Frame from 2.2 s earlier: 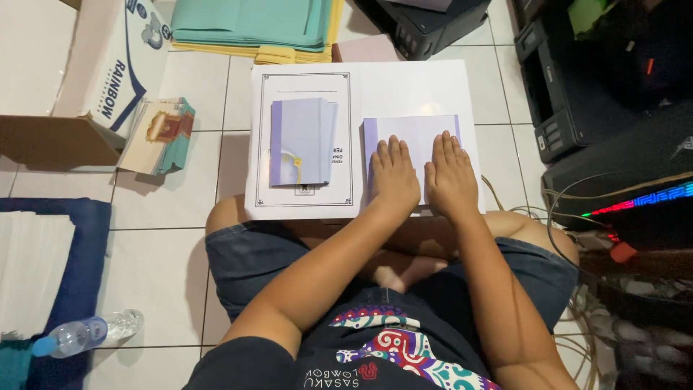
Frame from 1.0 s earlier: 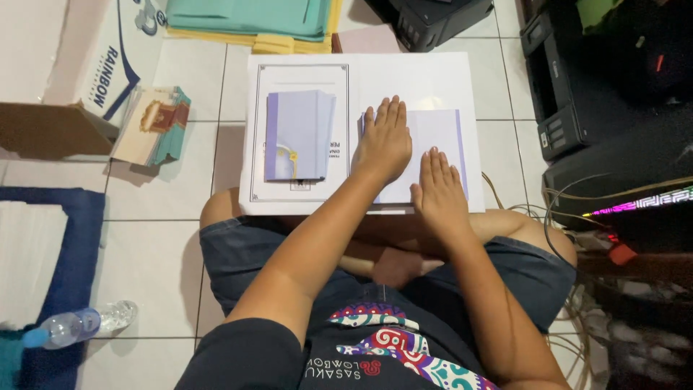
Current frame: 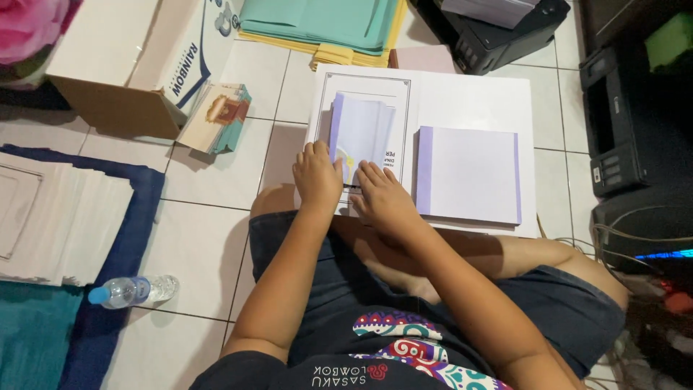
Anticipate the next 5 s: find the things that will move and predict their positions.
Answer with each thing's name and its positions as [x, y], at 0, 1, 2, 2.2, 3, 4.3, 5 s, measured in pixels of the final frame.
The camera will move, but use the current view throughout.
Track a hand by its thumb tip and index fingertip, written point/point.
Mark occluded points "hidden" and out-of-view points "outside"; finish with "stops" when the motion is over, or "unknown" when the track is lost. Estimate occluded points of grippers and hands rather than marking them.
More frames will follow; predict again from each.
lavender folded card with purple edges: [354, 139] [471, 173] [466, 173] stops
left hand: [341, 163]/[327, 157] [429, 197]/[424, 167] [431, 207]/[422, 166] [431, 207]/[422, 166] [427, 202]/[420, 168] [444, 152]/[445, 130] [443, 151]/[448, 131]
right hand: [352, 200]/[359, 169] [497, 185]/[511, 176] [495, 186]/[510, 175] [496, 186]/[511, 174] [456, 188]/[460, 163] [478, 150]/[504, 132] [458, 204]/[458, 174]

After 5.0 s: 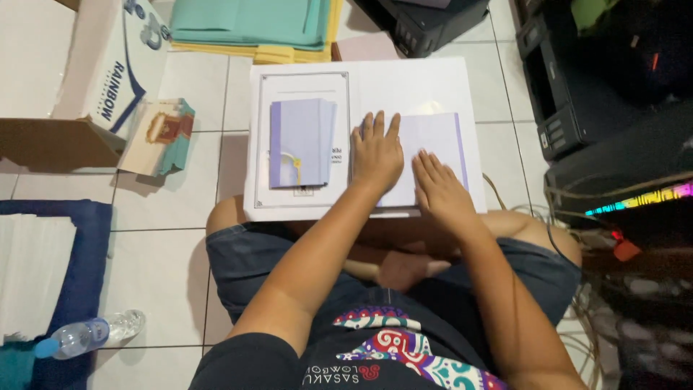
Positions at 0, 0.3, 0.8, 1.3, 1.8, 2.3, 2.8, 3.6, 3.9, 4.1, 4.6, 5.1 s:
lavender folded card with purple edges: [296, 143] [296, 143] [296, 143] [296, 143] [296, 143] [296, 143] [296, 143] [296, 143] [302, 140] [303, 141] [395, 134] [421, 159]
left hand: [394, 139]/[396, 117] [393, 139]/[396, 118] [424, 173]/[427, 147] [418, 132]/[411, 109] [406, 169]/[397, 142] [423, 167]/[424, 142] [413, 155]/[405, 128] [308, 175]/[275, 161] [311, 173]/[276, 153] [299, 167]/[284, 159] [367, 169]/[360, 167] [390, 189]/[379, 160]
right hand: [417, 188]/[414, 159] [428, 140]/[435, 115] [434, 138]/[443, 114] [435, 142]/[441, 117] [415, 157]/[414, 127] [447, 141]/[459, 118] [439, 144]/[455, 121] [324, 187]/[328, 159] [317, 182]/[330, 160] [317, 182]/[332, 162] [414, 165]/[412, 152] [457, 175]/[468, 159]

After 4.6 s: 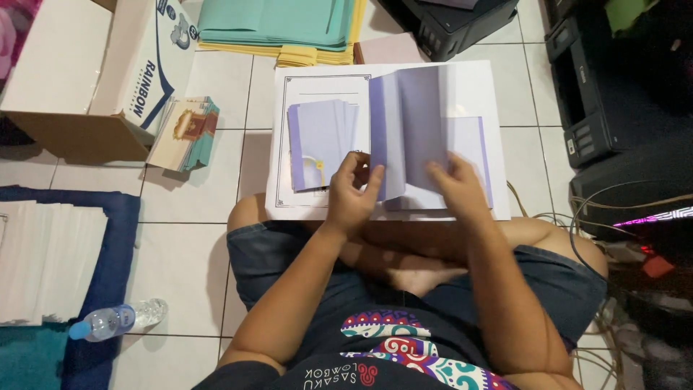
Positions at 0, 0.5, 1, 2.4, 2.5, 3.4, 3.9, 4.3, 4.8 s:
lavender folded card with purple edges: [412, 134] [438, 160] [435, 162] [432, 163] stops
left hand: [382, 169]/[374, 168] [405, 190]/[395, 160] [402, 193]/[390, 161] [400, 193]/[389, 163] [404, 189]/[392, 163] [415, 178]/[396, 151] [415, 177]/[395, 149] [434, 148]/[436, 122] [425, 144]/[426, 118]
right hand: [430, 167]/[429, 153] [474, 178]/[486, 161] [469, 181]/[488, 160] [468, 182]/[489, 161] [469, 182]/[489, 162] [424, 159]/[428, 131] [455, 144]/[467, 120] [449, 146]/[463, 122] [428, 161]/[431, 134]

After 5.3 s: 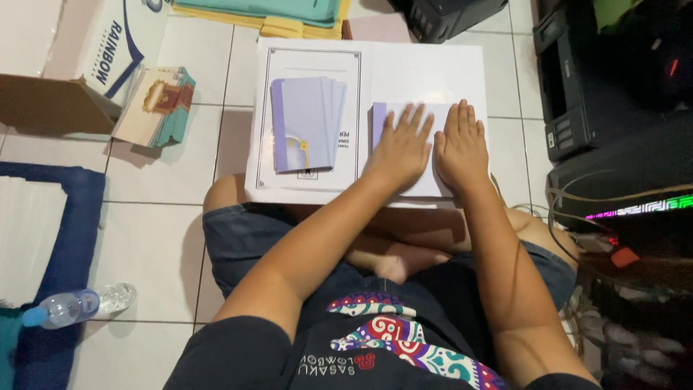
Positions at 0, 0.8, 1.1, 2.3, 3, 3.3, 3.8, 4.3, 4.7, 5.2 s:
lavender folded card with purple edges: [298, 125] [298, 125] [298, 125] [298, 125] [298, 125] [298, 125] [298, 125] [298, 125] [352, 132] [437, 163]
left hand: [428, 145]/[430, 117] [421, 131]/[420, 106] [430, 152]/[430, 125] [413, 157]/[411, 126] [427, 140]/[426, 111] [423, 132]/[423, 105] [337, 164]/[337, 160] [299, 161]/[274, 153] [344, 169]/[340, 166] [377, 180]/[371, 157]
right hand: [438, 135]/[454, 109] [436, 144]/[444, 114] [439, 139]/[450, 113] [423, 141]/[425, 114] [443, 145]/[459, 123] [423, 167]/[427, 134] [417, 159]/[427, 127] [321, 184]/[323, 153] [335, 177]/[357, 149] [458, 197]/[476, 170]

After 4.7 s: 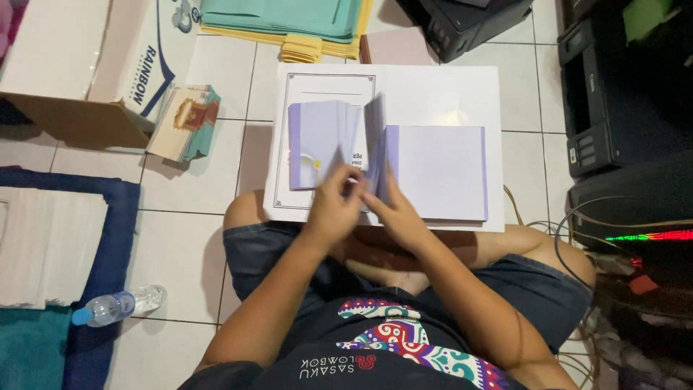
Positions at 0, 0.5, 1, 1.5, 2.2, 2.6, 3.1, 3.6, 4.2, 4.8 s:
lavender folded card with purple edges: [376, 146] [462, 176] [456, 175] stops
left hand: [367, 183]/[362, 180] [400, 192]/[394, 168] [414, 208]/[405, 168] [413, 205]/[403, 165] [410, 206]/[405, 170] [410, 208]/[406, 172] [431, 170]/[435, 137] [433, 167]/[436, 138] [434, 164]/[433, 139] [441, 150]/[450, 135]
right hand: [358, 191]/[380, 159] [483, 211]/[504, 183] [486, 203]/[510, 168] [481, 201]/[507, 173] [479, 200]/[505, 175] [474, 200]/[501, 164] [434, 203]/[439, 178] [439, 167]/[444, 140] [463, 165]/[482, 144] [454, 237]/[455, 190]

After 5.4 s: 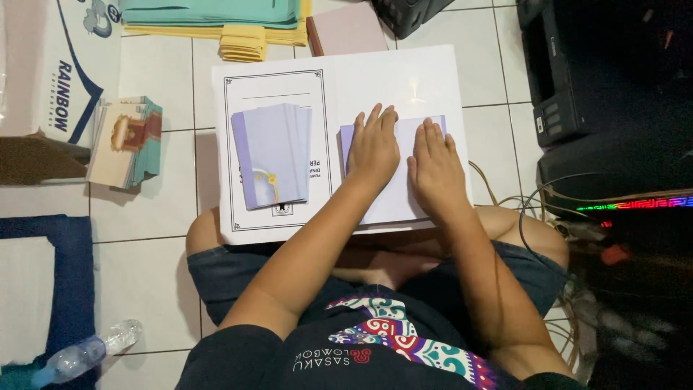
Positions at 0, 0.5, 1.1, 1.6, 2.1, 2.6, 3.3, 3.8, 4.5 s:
lavender folded card with purple edges: [265, 156] [265, 156] [265, 156] [265, 156] [265, 156] [294, 153] [309, 148] [406, 139] [402, 166]
left hand: [387, 131]/[394, 119] [389, 194]/[384, 160] [410, 167]/[400, 133] [375, 202]/[384, 175] [288, 178]/[249, 162] [286, 169]/[280, 174] [236, 168]/[223, 162] [313, 174]/[319, 165] [370, 232]/[361, 173]
right hand: [409, 157]/[419, 128] [406, 148]/[410, 117] [412, 186]/[425, 152] [413, 183]/[427, 152] [301, 206]/[299, 167] [287, 196]/[312, 150] [336, 165]/[346, 146] [441, 154]/[454, 126] [439, 181]/[462, 149]

